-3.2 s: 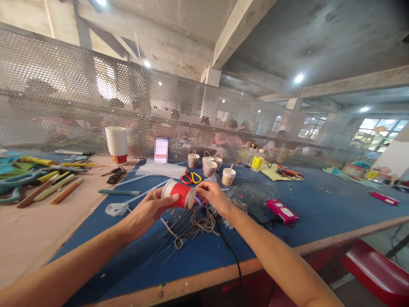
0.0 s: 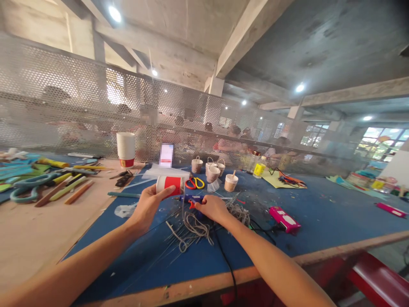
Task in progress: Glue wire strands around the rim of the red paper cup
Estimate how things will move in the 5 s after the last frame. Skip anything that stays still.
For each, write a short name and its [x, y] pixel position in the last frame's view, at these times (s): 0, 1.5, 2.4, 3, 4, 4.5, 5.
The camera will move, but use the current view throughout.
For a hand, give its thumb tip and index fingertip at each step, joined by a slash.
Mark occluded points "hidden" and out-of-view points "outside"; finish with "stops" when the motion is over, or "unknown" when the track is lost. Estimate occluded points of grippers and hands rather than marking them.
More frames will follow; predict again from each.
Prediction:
blue hot glue gun: [196, 200] hidden [200, 195] [200, 196] [201, 194] stops

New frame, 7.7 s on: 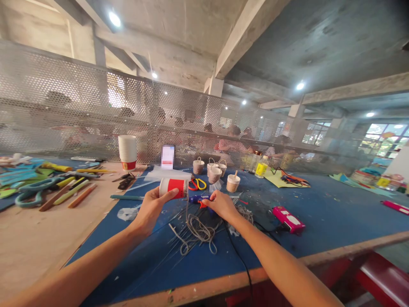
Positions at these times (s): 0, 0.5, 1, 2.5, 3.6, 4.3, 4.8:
red and white paper cup: [174, 188] hidden hidden [183, 196] [183, 198] [182, 195] [181, 191]
tangled gray-brown twine: [199, 230] [200, 230] [206, 228] [208, 227] stops
right hand: [204, 201]/[211, 202] [189, 205]/[191, 206] [194, 189]/[192, 191] [195, 187]/[197, 191] [197, 190]/[198, 192] [195, 191]/[197, 194] [196, 187]/[196, 194]

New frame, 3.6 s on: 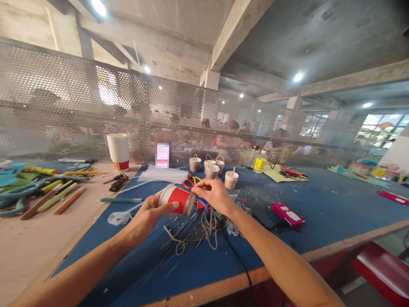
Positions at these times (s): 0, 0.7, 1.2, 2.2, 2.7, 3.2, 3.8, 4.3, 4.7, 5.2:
red and white paper cup: [177, 200] [175, 197] [175, 192] [170, 193] [160, 185] [163, 186] [151, 188] [156, 192] stops
blue hot glue gun: [202, 203] [202, 203] [202, 203] [202, 203] [202, 203] [199, 201] [197, 178] [195, 189] [187, 199] [187, 198]
tangled gray-brown twine: [205, 228] [206, 228] [205, 227] [205, 229] [203, 228] [192, 230] stops
left hand: [181, 203]/[183, 202] [176, 197]/[180, 197] [176, 195]/[181, 192] [176, 194]/[179, 191] [169, 185]/[169, 184] [172, 188]/[172, 186] [158, 189]/[158, 188] [163, 193]/[164, 191] stops
right hand: [192, 190]/[193, 192] [190, 191]/[193, 194] [191, 187]/[192, 194] [196, 185]/[193, 188] [186, 200]/[184, 211] [197, 204]/[208, 205] [201, 184]/[203, 186] [192, 198]/[193, 197] [187, 208]/[192, 206] [187, 207]/[194, 206]

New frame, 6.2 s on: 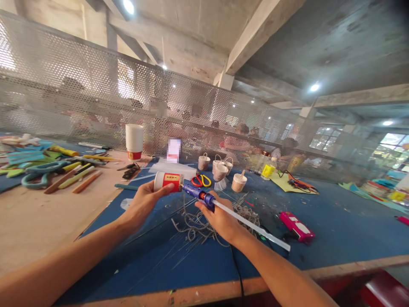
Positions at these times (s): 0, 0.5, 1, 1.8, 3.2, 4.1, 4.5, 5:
blue hot glue gun: [201, 194] [201, 196] [201, 196] [201, 195] [203, 191] [213, 180] [209, 187] [205, 192]
right hand: [197, 203]/[203, 205] [198, 203]/[204, 205] [197, 203]/[204, 206] [199, 202]/[205, 205] [201, 200]/[205, 200] [209, 189]/[211, 189] [206, 192]/[207, 199] [204, 195]/[215, 208]

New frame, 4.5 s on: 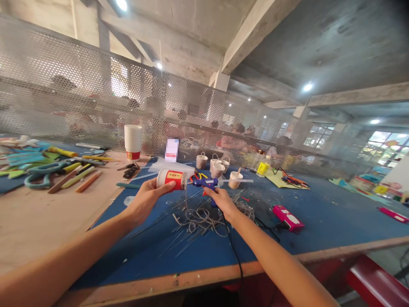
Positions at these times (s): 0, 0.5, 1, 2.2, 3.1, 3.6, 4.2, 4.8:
red and white paper cup: [171, 180] [173, 181] [173, 181] [178, 189] stops
blue hot glue gun: [207, 183] [203, 190] [202, 195] stops
tangled gray-brown twine: [202, 219] [202, 219] [204, 221] [208, 218] stops
left hand: [177, 182]/[178, 181] [179, 183]/[179, 183] [177, 182]/[179, 181] [182, 190]/[184, 189] [182, 191]/[185, 192] [183, 193]/[186, 192] [183, 191]/[187, 191] [179, 186]/[183, 187]
right hand: [204, 188]/[205, 195] [203, 192]/[213, 204] [196, 190]/[198, 187] [192, 180]/[192, 183] [193, 181]/[194, 183] [194, 181]/[195, 184] [193, 183]/[195, 186] [192, 186]/[195, 188]

